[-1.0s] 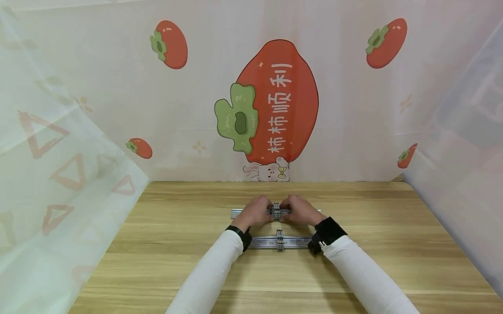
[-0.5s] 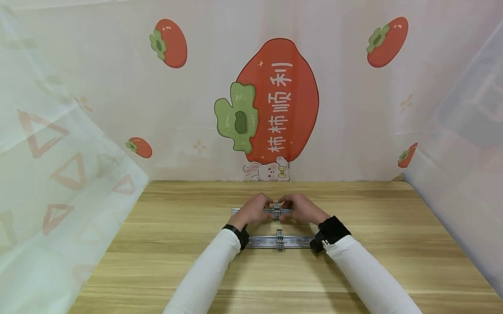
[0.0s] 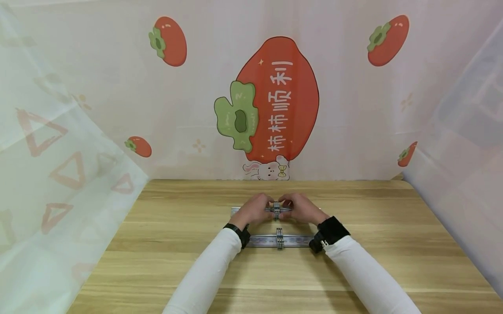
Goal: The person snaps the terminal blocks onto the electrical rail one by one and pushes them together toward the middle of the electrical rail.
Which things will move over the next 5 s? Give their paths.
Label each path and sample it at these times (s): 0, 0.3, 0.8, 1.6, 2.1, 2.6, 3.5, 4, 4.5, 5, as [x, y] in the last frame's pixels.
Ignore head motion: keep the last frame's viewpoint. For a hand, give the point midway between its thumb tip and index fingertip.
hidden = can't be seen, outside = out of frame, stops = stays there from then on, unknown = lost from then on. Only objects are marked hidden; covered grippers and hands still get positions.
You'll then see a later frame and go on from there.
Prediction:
left hand: [271, 210] [271, 210] [271, 210] [270, 218] [269, 218] [269, 217] [270, 211] [271, 211] [263, 212] [234, 220]
right hand: [275, 210] [275, 210] [274, 211] [275, 214] [275, 215] [275, 214] [275, 211] [275, 211] [278, 212] [313, 214]

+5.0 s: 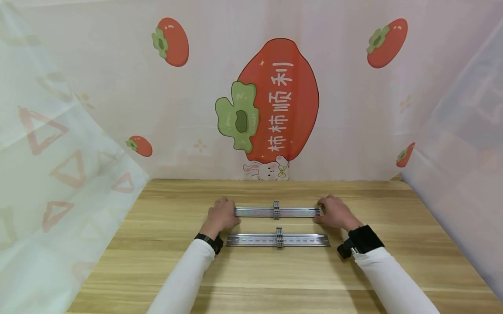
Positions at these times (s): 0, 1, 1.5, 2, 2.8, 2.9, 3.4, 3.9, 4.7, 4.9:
left hand: [234, 219] [270, 209] [271, 209] [258, 209] [230, 215] [230, 215] [231, 210] [246, 235] [271, 242] [271, 242]
right hand: [312, 214] [276, 210] [274, 210] [283, 210] [315, 215] [314, 214] [314, 210] [300, 233] [279, 242] [279, 241]

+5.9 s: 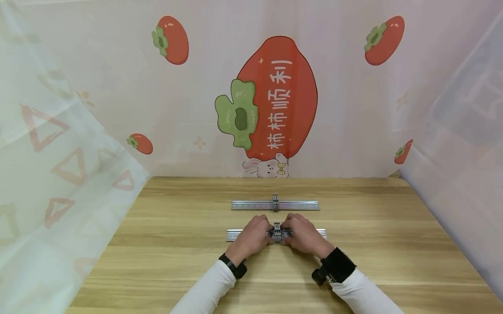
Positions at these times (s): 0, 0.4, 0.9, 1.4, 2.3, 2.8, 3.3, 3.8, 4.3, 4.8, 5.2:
metal DIN rail with gray terminal blocks: [277, 235] [277, 235] [278, 236] [277, 236] [278, 235] [276, 228] [277, 223] stops
left hand: [270, 238] [270, 240] [272, 233] [273, 232] [254, 234] [229, 234] [231, 229] [229, 230] [227, 228] [253, 205] [271, 200]
right hand: [277, 239] [277, 238] [276, 233] [276, 233] [295, 233] [319, 232] [319, 226] [318, 227] [319, 227] [296, 209] [279, 200]

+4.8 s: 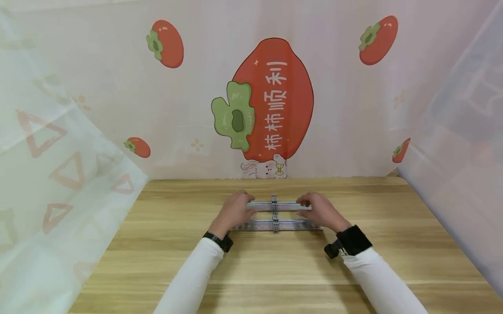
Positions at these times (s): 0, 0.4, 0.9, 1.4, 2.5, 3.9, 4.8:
left hand: [252, 207] [269, 201] [270, 202] [270, 201] [269, 200] [269, 199] [263, 210]
right hand: [294, 210] [277, 201] [273, 202] [273, 202] [273, 202] [273, 201] [276, 210]

